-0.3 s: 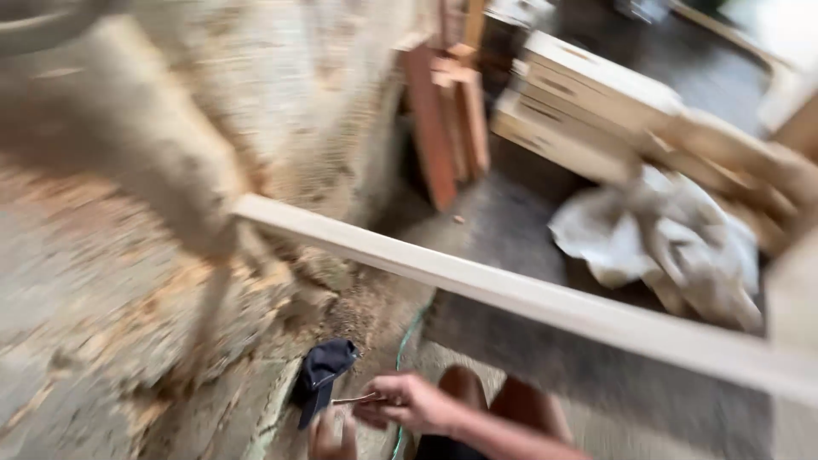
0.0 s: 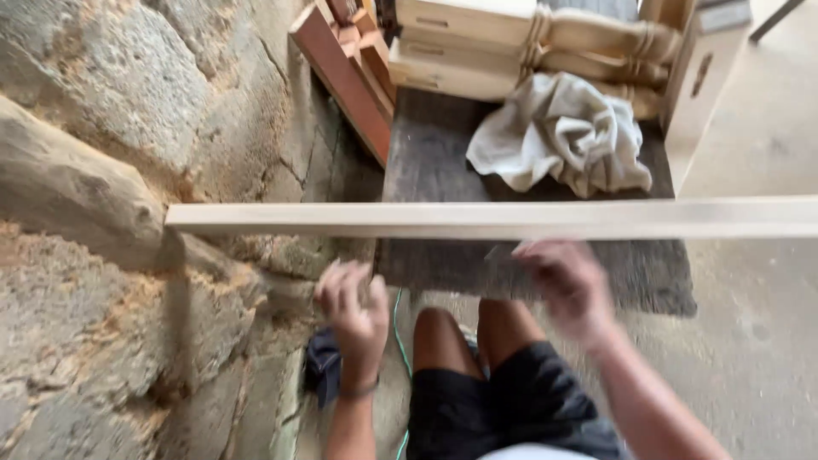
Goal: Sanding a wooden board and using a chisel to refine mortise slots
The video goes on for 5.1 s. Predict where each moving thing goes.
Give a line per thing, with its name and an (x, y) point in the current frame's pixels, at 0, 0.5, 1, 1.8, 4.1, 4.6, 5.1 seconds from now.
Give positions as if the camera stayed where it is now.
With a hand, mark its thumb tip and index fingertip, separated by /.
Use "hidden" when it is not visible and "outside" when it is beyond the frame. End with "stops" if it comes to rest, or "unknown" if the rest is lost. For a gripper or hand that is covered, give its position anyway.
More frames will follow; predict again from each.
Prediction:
long pale wooden board with mortise slots: (562, 220) (542, 213) (574, 215) (572, 211) (566, 208) (536, 215) (537, 215)
piece of tan sandpaper: (530, 249) (616, 193) (756, 183) outside hidden (246, 290) (262, 291)
left hand: (376, 277)/(367, 267) (485, 232)/(464, 205) (521, 244)/(492, 218) (541, 241)/(498, 225) (224, 281)/(232, 271) (197, 300)/(236, 278) (217, 287)/(239, 268)
right hand: (540, 269)/(528, 262) (611, 223)/(597, 194) (753, 194)/(751, 171) outside unknown

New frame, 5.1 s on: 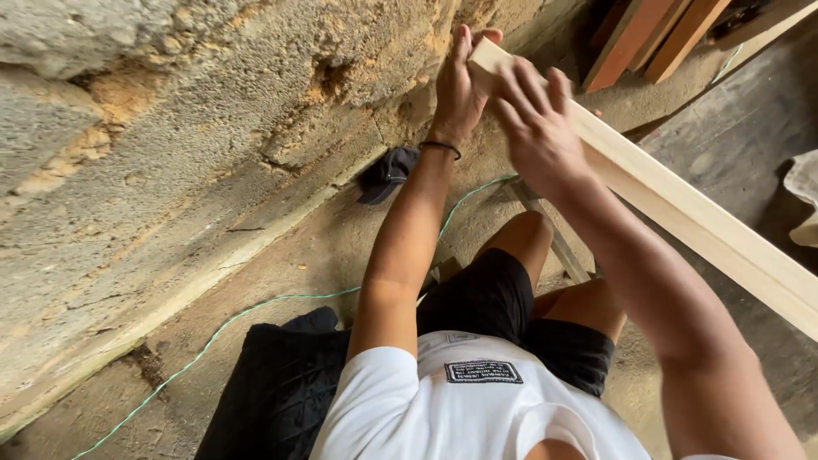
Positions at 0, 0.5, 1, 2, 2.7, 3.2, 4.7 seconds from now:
long pale wooden board with mortise slots: (754, 266) (746, 252) (752, 256) outside outside outside outside
piece of tan sandpaper: (518, 83) (510, 74) (560, 103) (725, 242) (809, 300) outside outside
left hand: (465, 34)/(495, 36) (458, 31)/(501, 33) (462, 35)/(499, 35) (457, 41)/(494, 40) (461, 40)/(492, 42) (474, 37)/(501, 37) (453, 63)/(491, 66)
right hand: (518, 121)/(497, 100) (504, 111)/(487, 90) (540, 138)/(523, 108) (693, 245)/(690, 221) (780, 303)/(782, 272) outside (795, 320)/outside

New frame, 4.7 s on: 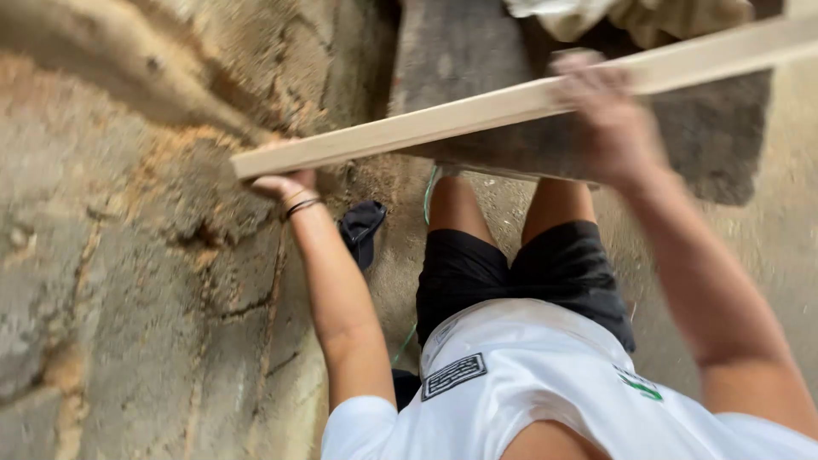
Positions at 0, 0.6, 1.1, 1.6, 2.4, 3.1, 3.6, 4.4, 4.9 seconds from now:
long pale wooden board with mortise slots: (633, 75) (523, 137) (466, 162) (572, 135) (505, 151) (598, 127) (585, 131) (663, 117) (654, 112)
piece of tan sandpaper: (582, 70) (381, 154) (381, 167) (341, 170) hidden hidden (610, 128) (672, 109) (719, 94)
left hand: (243, 174)/(264, 153) (239, 181)/(248, 165) (234, 184)/(245, 171) (250, 188)/(255, 156) (335, 214)/(353, 224) (432, 332)/(430, 307) (447, 325)/(433, 297) (451, 314)/(433, 321) (539, 164)/(526, 94)
right hand: (591, 118)/(557, 82) (381, 176)/(352, 162) (371, 193)/(355, 186) (338, 208)/(316, 197) (526, 148)/(510, 140) (636, 141)/(622, 131) (628, 170)/(599, 135) (757, 172)/(753, 169) (716, 144)/(692, 121)

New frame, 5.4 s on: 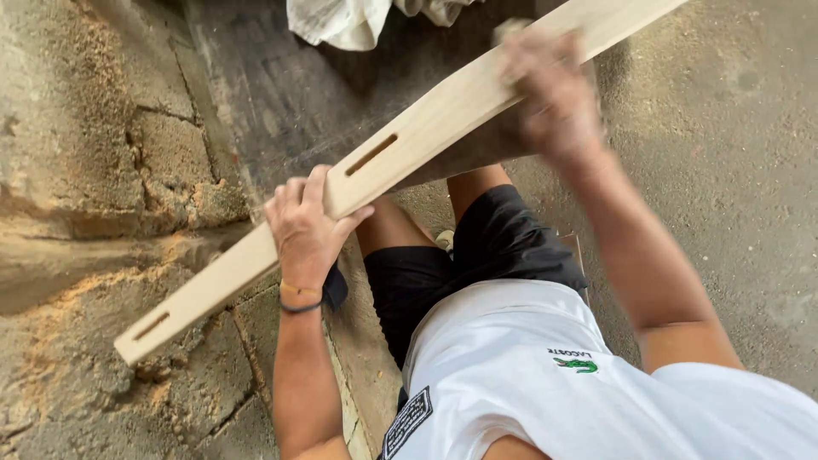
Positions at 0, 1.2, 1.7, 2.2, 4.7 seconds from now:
long pale wooden board with mortise slots: (447, 112) (485, 85) (474, 101) (476, 91) (457, 57)
piece of tan sandpaper: (518, 38) hidden hidden hidden (432, 16)
left hand: (375, 210)/(327, 172) (444, 164)/(402, 113) (445, 160)/(399, 115) (442, 163)/(398, 119) (399, 391)/(402, 386)

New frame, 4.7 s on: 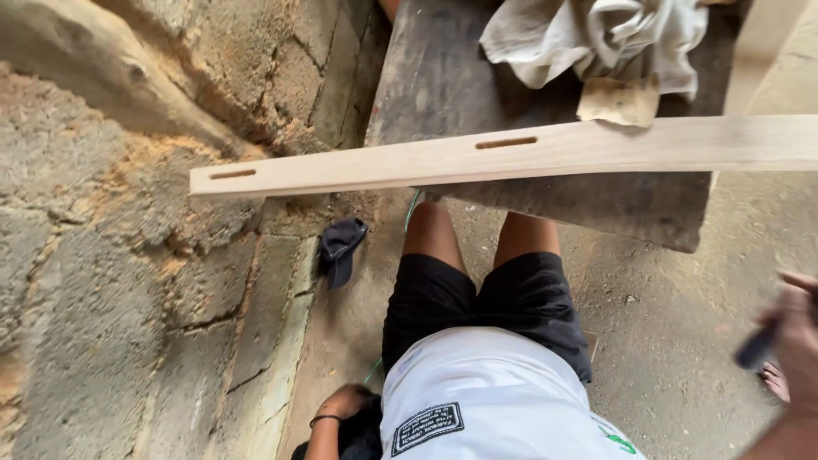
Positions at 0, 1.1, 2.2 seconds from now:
chisel with dark blue handle: (771, 332) (627, 260) (702, 287)
left hand: (367, 397)/(370, 394) (365, 190)/(387, 215) (547, 196)/(534, 136)
right hand: (755, 277)/(744, 266) (621, 245)/(621, 223) (704, 265)/(711, 252)

